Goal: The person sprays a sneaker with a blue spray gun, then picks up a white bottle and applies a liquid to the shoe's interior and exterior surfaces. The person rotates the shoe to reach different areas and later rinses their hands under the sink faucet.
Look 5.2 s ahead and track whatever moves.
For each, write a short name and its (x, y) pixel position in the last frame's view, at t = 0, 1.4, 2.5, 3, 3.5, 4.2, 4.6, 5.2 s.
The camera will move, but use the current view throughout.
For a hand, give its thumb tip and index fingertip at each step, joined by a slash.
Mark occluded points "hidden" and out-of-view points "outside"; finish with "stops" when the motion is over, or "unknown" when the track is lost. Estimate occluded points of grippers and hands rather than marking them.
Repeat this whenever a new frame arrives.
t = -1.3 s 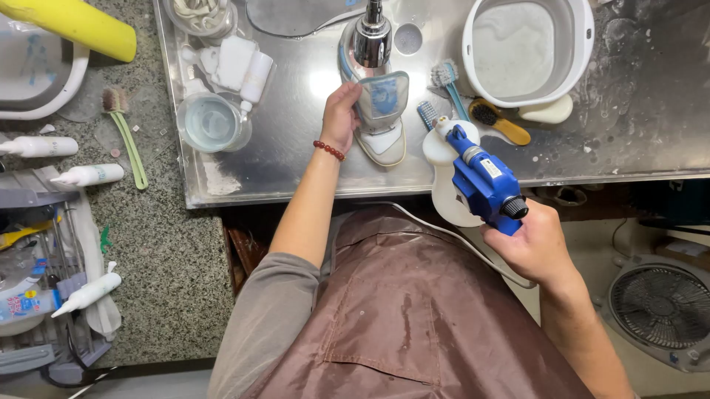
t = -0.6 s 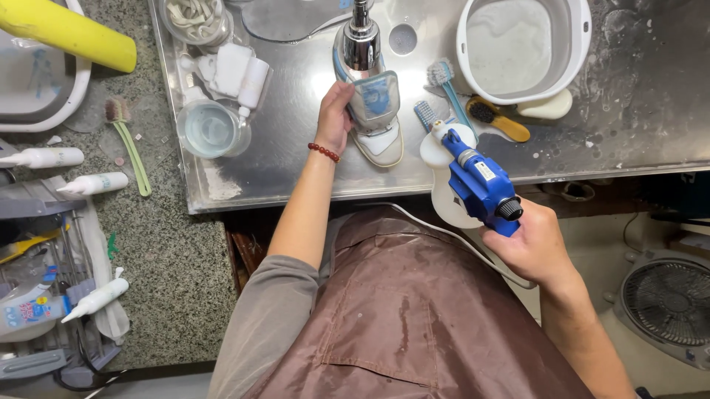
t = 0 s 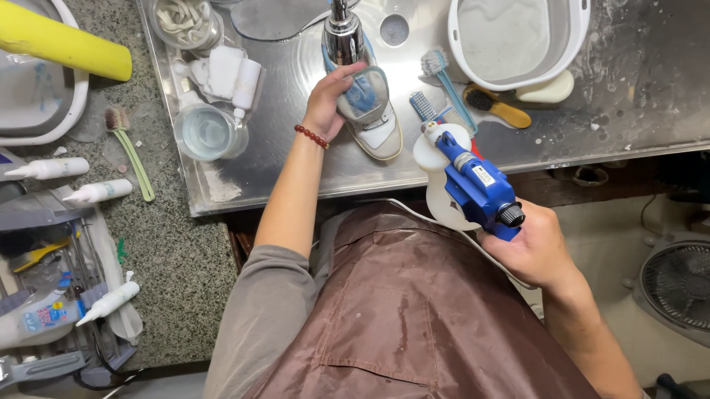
blue spray gun: (477, 188) (477, 194) (472, 195) (473, 192) (466, 197) (448, 197) stops
left hand: (350, 79)/(364, 66) (341, 70)/(358, 64) (340, 72)/(357, 60) (341, 70)/(357, 60) (358, 55)/(352, 48) (366, 56)/(361, 49) (366, 57)/(360, 44) (370, 56)/(367, 50)
right hand: (484, 235)/(483, 213) (489, 239)/(485, 213) (486, 241)/(484, 219) (487, 235)/(484, 210) (485, 245)/(481, 219) (471, 240)/(466, 214) (469, 240)/(464, 209) (468, 236)/(464, 208)

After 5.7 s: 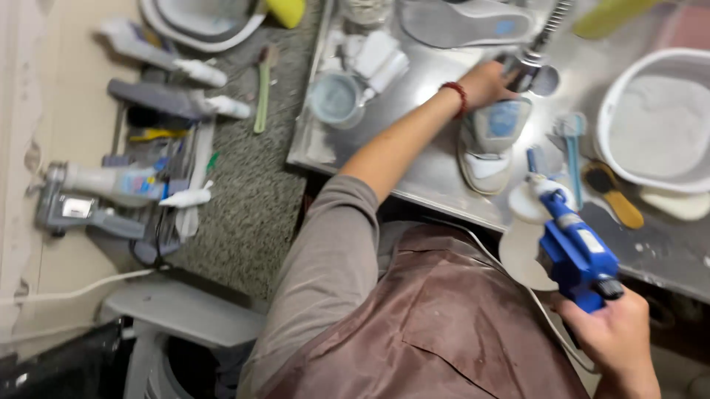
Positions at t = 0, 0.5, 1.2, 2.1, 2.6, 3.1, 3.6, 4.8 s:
white and blue sneaker: (494, 131) (478, 130) stops
blue spray gun: (571, 253) (599, 245) (600, 230) (625, 215) (618, 205) (620, 208) (610, 210) (599, 214)
white squeeze bottle: (189, 197) (189, 197) (189, 197) (189, 197) (189, 197) (193, 194) (204, 180) (209, 176)
white squeeze bottle: (227, 107) (227, 107) (232, 106) (161, 147) (157, 163) stops
left hand: (517, 96)/(504, 82) (279, 134)/(270, 133) (215, 88)/(200, 73) (223, 123)/(221, 127) (197, 215)/(166, 223) (180, 191)/(175, 200) (182, 177)/(178, 184) (180, 182)/(179, 160)
right hand: (561, 303)/(569, 282) (574, 292)/(573, 278) (580, 282)/(578, 265) (595, 257)/(591, 224) (622, 229)/(587, 225) (605, 267)/(599, 237) (596, 266)/(590, 239) (590, 272)/(584, 249)

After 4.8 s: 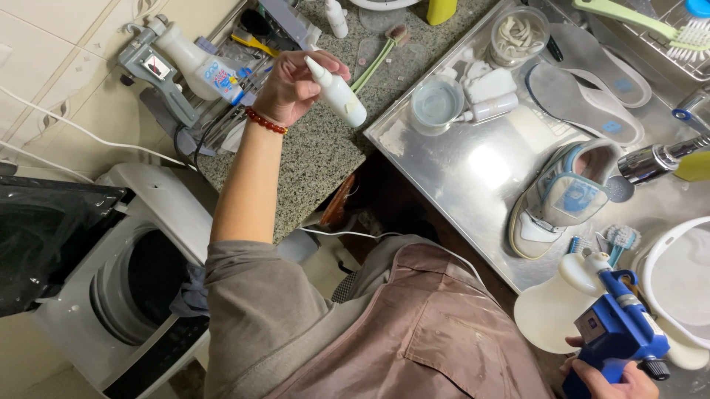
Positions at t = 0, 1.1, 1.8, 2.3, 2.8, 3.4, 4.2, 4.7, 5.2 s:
blue spray gun: (610, 321) (597, 323) (595, 315) (588, 328) (582, 321) (443, 214) (242, 158) (252, 161) (252, 161)
white squeeze bottle: (339, 96) (348, 104) (408, 140) (338, 132) (306, 139) (293, 132) (293, 132) (293, 132) (423, 184)
left hand: (317, 86)/(331, 67) (339, 94)/(332, 85) (408, 157)/(411, 142) (335, 128)/(327, 116) (303, 134)/(294, 125) (306, 193)/(316, 202) (286, 264)/(281, 261) (305, 139)/(266, 135) (412, 179)/(415, 168)
right hand: (578, 366)/(580, 344) (562, 361)/(565, 345) (563, 356)/(566, 338) (558, 366)/(566, 344) (557, 361)/(562, 334) (454, 252)/(459, 241) (256, 182)/(257, 158) (332, 223)/(330, 209) (468, 267)/(481, 235)

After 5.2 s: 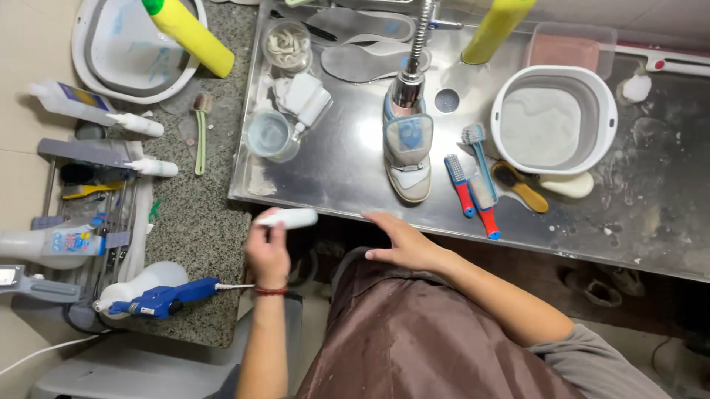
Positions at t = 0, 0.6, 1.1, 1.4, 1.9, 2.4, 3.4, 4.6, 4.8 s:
white squeeze bottle: (291, 218) (445, 239) (439, 207) (457, 204) (476, 191) (481, 185) (514, 198) (441, 179) (437, 177)
left hand: (280, 221)/(275, 211) (443, 227)/(451, 215) (425, 184)/(433, 181) (380, 153)/(382, 153) (419, 175)/(420, 173) (390, 177)/(394, 185) (409, 186)/(410, 175) (383, 191)/(392, 176) (380, 192)/(389, 179)
right hand: (370, 255)/(362, 221) (438, 263)/(427, 236) (431, 230)/(445, 202) (451, 226)/(457, 205) (482, 209)/(462, 194) (495, 196)/(458, 186) (543, 201)/(506, 195) (444, 183)/(447, 173) (436, 183)/(444, 173)

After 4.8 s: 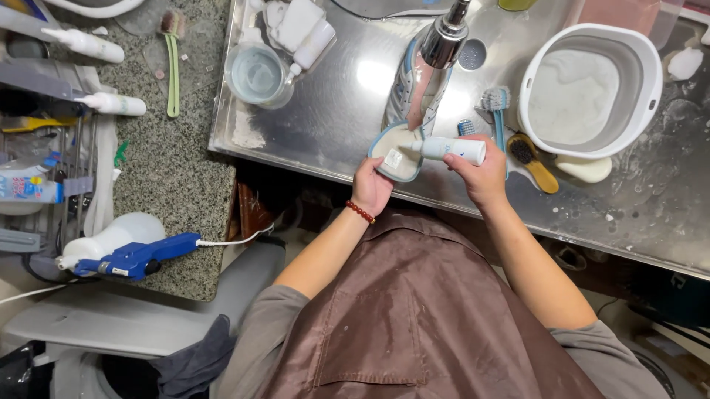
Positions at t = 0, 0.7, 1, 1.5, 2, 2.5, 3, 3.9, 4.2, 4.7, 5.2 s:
white squeeze bottle: (449, 150) (450, 148) (472, 157) (473, 188) (477, 176) (469, 200) (459, 223) outside outside (422, 213) (403, 202)
small white bottle cap: hidden hidden hidden hidden hidden hidden (514, 222) (542, 197) (525, 193) (444, 187) (428, 177)
left hand: (381, 156)/(393, 140) (391, 160)/(394, 141) (402, 152)/(389, 120) (448, 189)/(460, 170) (479, 192)/(485, 154) (469, 209)/(473, 180) (462, 257)/(468, 231) outside outside (440, 219)/(444, 201) (424, 211)/(422, 167)
right hand: (448, 156)/(458, 145) (448, 154)/(458, 147) (491, 162)/(468, 149) (497, 191)/(463, 174) (506, 198)/(449, 169) (482, 172)/(512, 189) (514, 219)/(518, 212) (531, 197)/(531, 187) (514, 192)/(514, 183) (451, 191)/(449, 185) (431, 192)/(427, 167)

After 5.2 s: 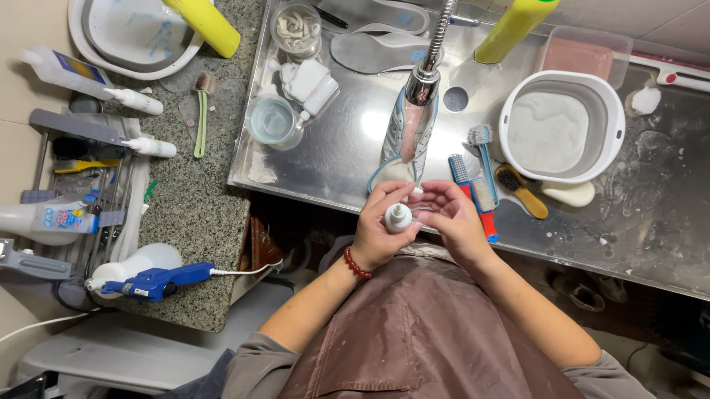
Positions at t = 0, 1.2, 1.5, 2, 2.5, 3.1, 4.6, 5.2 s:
white and blue sneaker: (407, 133) (407, 133) (407, 133) (416, 140) (423, 139) (452, 143) (454, 186) (449, 184)
white squeeze bottle: (398, 217) (467, 211) (470, 211) (495, 221) (521, 243) (527, 249) (511, 173) (523, 164)
small white bottle cap: (417, 192) (198, 203) (189, 202) (219, 207) stops
left hand: (418, 225)/(413, 186) (201, 208)/(192, 205) (187, 207)/(185, 201) (407, 155)/(374, 121) (400, 128)/(396, 108) (427, 142)/(430, 91) (432, 189)/(423, 143) (433, 188)/(421, 142)
right hand: (424, 210)/(421, 190) (455, 229)/(457, 205) (458, 228)/(461, 202) (480, 237)/(486, 214) (505, 256)/(514, 234) (516, 261)/(521, 239) (510, 183)/(519, 168) (520, 171)/(531, 160)

